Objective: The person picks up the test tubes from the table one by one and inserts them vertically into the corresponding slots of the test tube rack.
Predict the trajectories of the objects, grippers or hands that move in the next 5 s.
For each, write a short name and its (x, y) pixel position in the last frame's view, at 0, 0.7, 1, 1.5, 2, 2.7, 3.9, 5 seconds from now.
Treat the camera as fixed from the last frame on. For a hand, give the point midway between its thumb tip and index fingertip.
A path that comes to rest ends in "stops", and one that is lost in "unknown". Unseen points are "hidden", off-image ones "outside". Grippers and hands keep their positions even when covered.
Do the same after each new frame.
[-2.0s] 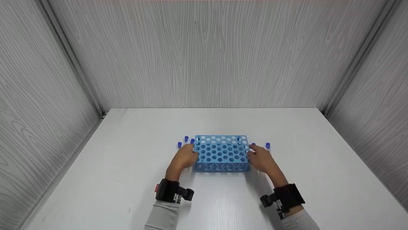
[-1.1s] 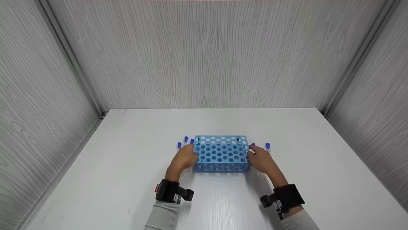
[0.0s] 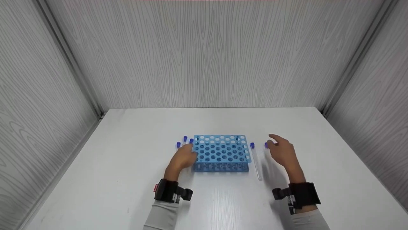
clear test tube with blue cap: (266, 147) (266, 147) (266, 147) (266, 147) (266, 147) (266, 156) (264, 155) (260, 140)
right hand: (266, 134) (273, 139) (273, 141) (270, 146) (266, 150) (267, 153) (263, 150) (262, 132)

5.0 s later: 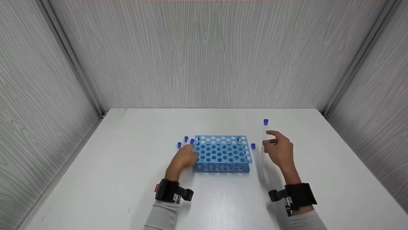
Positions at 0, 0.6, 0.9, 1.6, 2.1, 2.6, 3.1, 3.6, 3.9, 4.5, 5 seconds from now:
clear test tube with blue cap: (264, 141) (264, 138) (263, 137) (259, 135) (254, 131) (253, 131) (249, 132) (245, 134) (243, 136) stops
right hand: (263, 133) (263, 130) (262, 130) (258, 128) (253, 124) (253, 124) (249, 126) (244, 128) (241, 130) (241, 133) (240, 134)

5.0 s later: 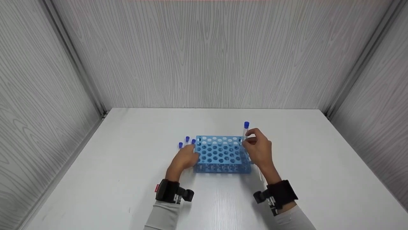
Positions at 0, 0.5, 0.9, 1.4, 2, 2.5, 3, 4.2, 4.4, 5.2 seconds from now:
right hand: (242, 135) (242, 136) (242, 137) (242, 137) (242, 137) (242, 138) (242, 138) (247, 134) (249, 133) (256, 135)

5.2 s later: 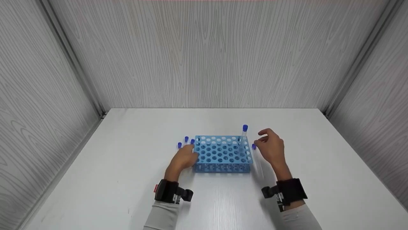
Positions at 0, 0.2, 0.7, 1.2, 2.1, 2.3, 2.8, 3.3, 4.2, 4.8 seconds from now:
clear test tube with blue cap: (258, 163) (258, 163) (258, 163) (258, 163) (256, 155) (256, 155) (257, 155) (257, 155) (259, 152) (260, 149)
right hand: (255, 134) (254, 137) (255, 143) (255, 149) (253, 153) (253, 153) (254, 154) (254, 152) (255, 145) (255, 141)

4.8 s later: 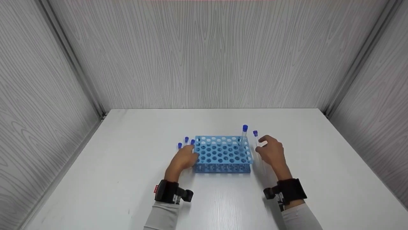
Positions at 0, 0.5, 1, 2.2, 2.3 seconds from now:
clear test tube with blue cap: (259, 149) (260, 145) (260, 140) (255, 136) (254, 136)
right hand: (255, 142) (258, 135) (259, 129) (255, 125) (254, 125)

